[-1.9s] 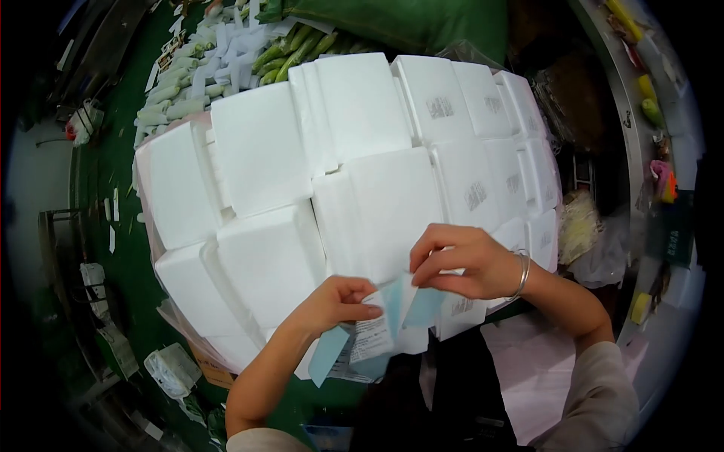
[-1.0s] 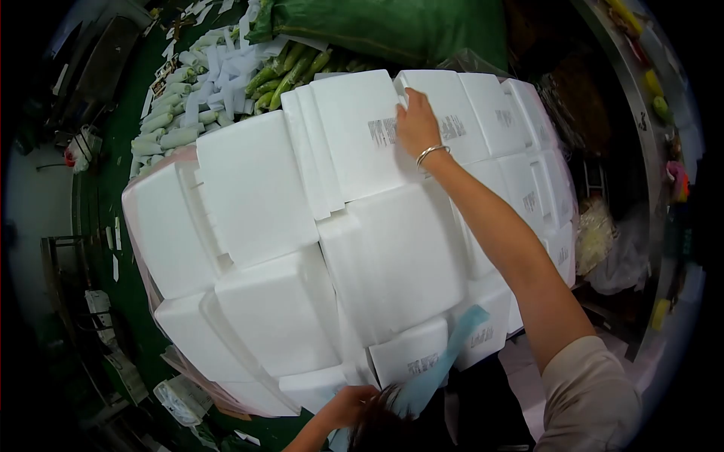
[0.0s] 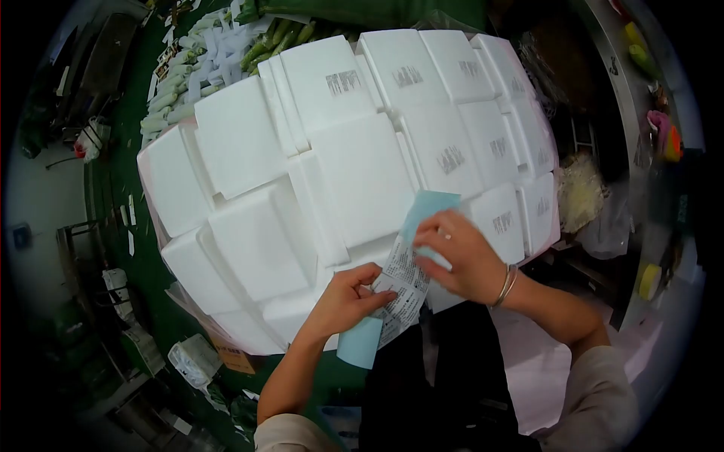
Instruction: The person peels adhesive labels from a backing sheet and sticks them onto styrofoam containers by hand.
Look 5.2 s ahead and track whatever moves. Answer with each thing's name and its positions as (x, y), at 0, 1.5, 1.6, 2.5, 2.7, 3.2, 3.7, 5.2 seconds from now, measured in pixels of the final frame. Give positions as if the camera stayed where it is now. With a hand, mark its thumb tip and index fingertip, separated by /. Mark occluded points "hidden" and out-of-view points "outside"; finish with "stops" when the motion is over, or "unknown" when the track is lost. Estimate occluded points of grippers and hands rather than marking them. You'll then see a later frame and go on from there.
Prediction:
blue label backing strip: (396, 294) (391, 339) (392, 337) (397, 354) (413, 375) (307, 398) (250, 406) (319, 377)
printed adhesive label: (407, 266) (384, 189) (384, 183) (384, 173) stops
printed adhesive label: hidden hidden hidden hidden (425, 358) (311, 377) (266, 395) (243, 284)
left hand: (395, 295)/(385, 292) (371, 345)/(372, 345) (370, 344)/(371, 344) (388, 346)/(382, 342) (395, 377)/(391, 372) (305, 387)/(309, 374) (262, 399)/(268, 393) (305, 386)/(310, 384)
right hand: (424, 257)/(422, 235) (386, 190)/(399, 164) (385, 190)/(400, 157) (404, 348)/(400, 330) (444, 351)/(439, 338) (305, 386)/(313, 371) (269, 402)/(250, 394) (230, 275)/(211, 286)

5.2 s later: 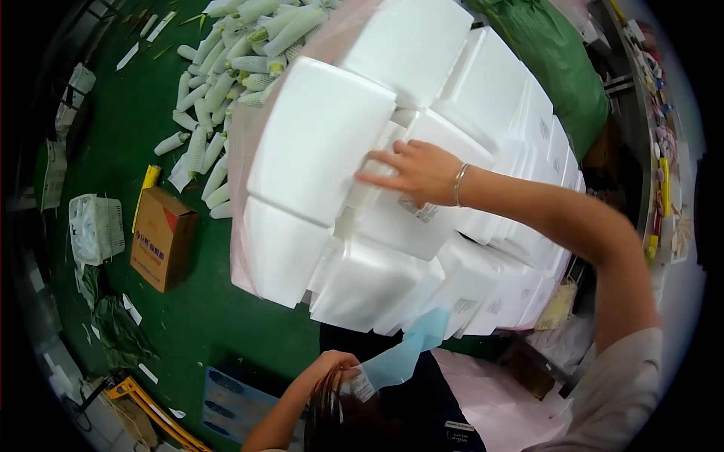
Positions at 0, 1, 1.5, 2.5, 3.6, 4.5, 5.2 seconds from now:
blue label backing strip: (390, 364) (398, 363) (264, 316) (269, 349) (193, 269) (381, 351) (307, 260)
printed adhesive label: (420, 207) (450, 195) stops
printed adhesive label: hidden (408, 336) (292, 303) (302, 388) (360, 143) (349, 159) (349, 159)
left hand: (361, 371)/(358, 369) (404, 325)/(400, 308) (261, 267)/(251, 292) (297, 268)/(274, 319) (166, 236)/(153, 242) (404, 294)/(388, 305) (233, 139)/(264, 147)
right hand: (408, 184)/(364, 174) (432, 341)/(411, 297) (333, 276)/(336, 251) (351, 422)/(306, 378) (366, 149)/(405, 145) (418, 351)/(412, 337) (343, 332)/(343, 326)

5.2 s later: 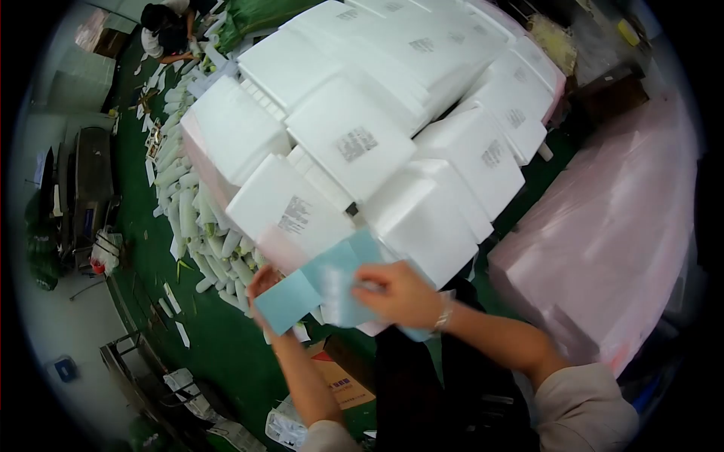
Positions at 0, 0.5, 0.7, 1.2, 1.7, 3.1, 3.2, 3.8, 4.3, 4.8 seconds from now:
blue label backing strip: (326, 282) (456, 231) (479, 227) (451, 376) (477, 296) (329, 374) (328, 369) (355, 341) (357, 339) (340, 375)
printed adhesive label: hidden (512, 209) (533, 221) (490, 365) hidden (356, 350) (364, 355) (468, 231) (432, 247) (431, 254)
printed adhesive label: hidden (479, 223) (502, 225) hidden hidden hidden hidden (360, 341) (360, 343) (360, 358)
printed adhesive label: hidden (447, 236) (474, 227) hidden hidden hidden hidden hidden hidden hidden
printed adhesive label: hidden (419, 245) (448, 231) hidden hidden hidden hidden hidden hidden hidden
blue backing paper scrap: hidden (562, 228) (581, 239) (534, 278) (534, 257) (453, 292) stops
left hand: (245, 286)/(260, 270) (372, 247)/(367, 240) (386, 247)/(380, 260) (480, 366)/(480, 355) (501, 279)/(490, 278) (349, 353)/(355, 346) (346, 352)/(352, 350) (347, 333)/(349, 332) (346, 335)/(348, 334) (356, 363)/(358, 347)
right hand: (356, 295)/(360, 290) (546, 184)/(551, 183) (561, 202)/(569, 206) (507, 358)/(517, 357) (587, 208)/(582, 220) (353, 355)/(355, 344) (362, 355)/(362, 348) (460, 257)/(463, 249) (437, 228)/(429, 231) (369, 360)/(365, 350)

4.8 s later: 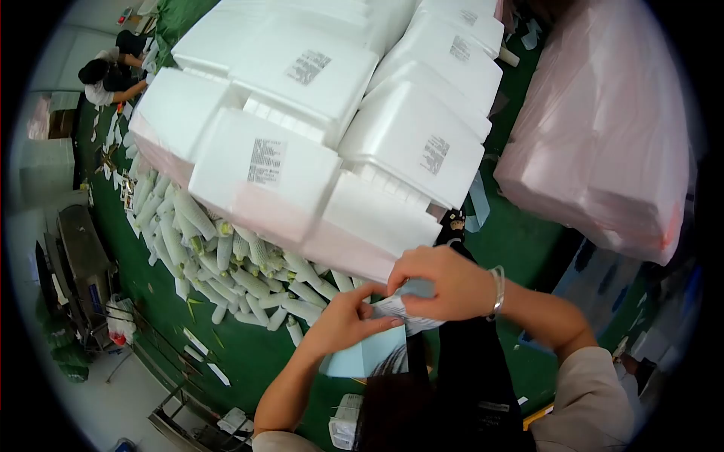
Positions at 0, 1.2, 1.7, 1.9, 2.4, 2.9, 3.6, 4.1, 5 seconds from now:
blue label backing strip: (377, 341) (377, 384) (372, 378) (364, 364) (298, 380) (342, 370) (355, 352) (310, 180) (302, 18)
printed adhesive label: (396, 307) (421, 369) (417, 361) (414, 342) (420, 260) (401, 233) (400, 233) (401, 230) (401, 225)
printed adhesive label: hidden hidden hidden (401, 364) hidden hidden (364, 345) (342, 102) outside
left hand: (393, 319)/(388, 298) (407, 359)/(410, 356) (398, 355)/(401, 355) (386, 346)/(391, 346) (333, 373)/(333, 369) (346, 369)/(347, 366) (350, 345)/(352, 344) (311, 163)/(299, 140) (304, 14)/(305, 26)
right hand: (409, 301)/(398, 289) (416, 356)/(413, 345) (432, 349)/(408, 350) (431, 340)/(426, 340) (432, 249)/(438, 236) (395, 239)/(394, 205) (391, 245)/(408, 203) (336, 90)/(330, 87) outside

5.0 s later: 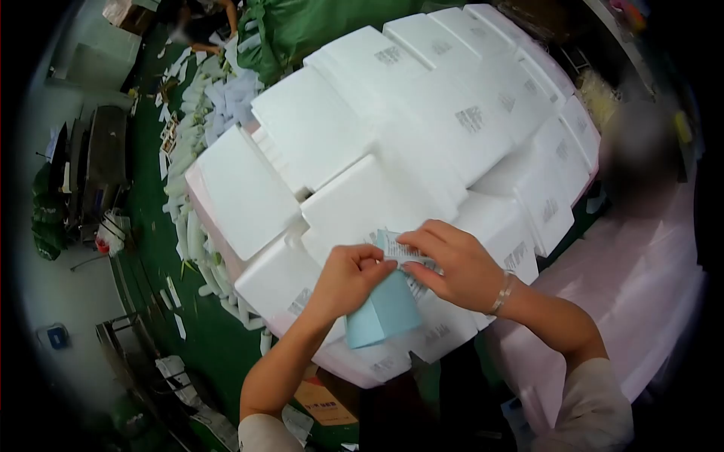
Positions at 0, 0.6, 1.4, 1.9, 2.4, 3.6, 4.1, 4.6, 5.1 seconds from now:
blue label backing strip: (385, 299) (312, 290) (297, 329) (274, 349) (278, 365) (351, 379) (390, 389) (350, 415) outside
printed adhesive label: (405, 249) (346, 211) (312, 134) (316, 128) stops
printed adhesive label: hidden (330, 291) (315, 345) (303, 327) (306, 334) (287, 297) (249, 188) (240, 188) (250, 198)
left hand: (392, 264)/(387, 268) (299, 293)/(299, 295) (285, 339)/(287, 336) (268, 338)/(258, 310) (279, 359)/(281, 355) (329, 398)/(330, 397) (352, 409)/(357, 408) (344, 401)/(347, 399) outside
right hand: (415, 267)/(408, 245) (358, 178)/(360, 185) (312, 113)/(309, 114) (274, 322)/(276, 312) (303, 308)/(288, 298) (271, 277)/(272, 275) (246, 176)/(260, 137) (232, 193)/(247, 155) outside

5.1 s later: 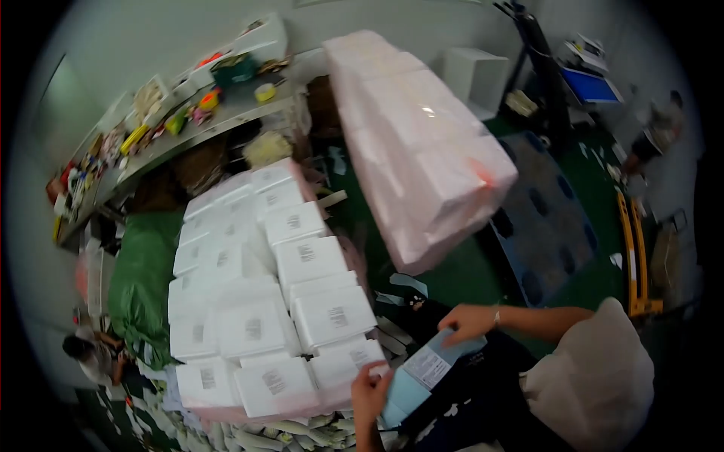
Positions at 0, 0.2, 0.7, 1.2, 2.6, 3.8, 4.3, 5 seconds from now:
blue label backing strip: (424, 371) (453, 322) (460, 239) (449, 251) (395, 218) (408, 275) (387, 248) (419, 250)
pink-wrapped bundle of styrofoam containers: (413, 147) (413, 147) (400, 150) (388, 148) (443, 188) (446, 193) (429, 193) (424, 185)
left hand: (390, 372)/(385, 367) (417, 317)/(414, 316) (455, 224)/(427, 231) (423, 228)/(416, 219) (385, 209)/(381, 208) (432, 264)/(429, 269) (375, 230)/(372, 234) (404, 238)/(401, 242)
right hand: (447, 347)/(448, 340) (498, 280)/(498, 260) (475, 138)/(477, 145) (479, 93)/(482, 101) (383, 202)/(374, 203) (569, 108)/(572, 107) (567, 308)/(562, 309) (475, 166)/(470, 159)

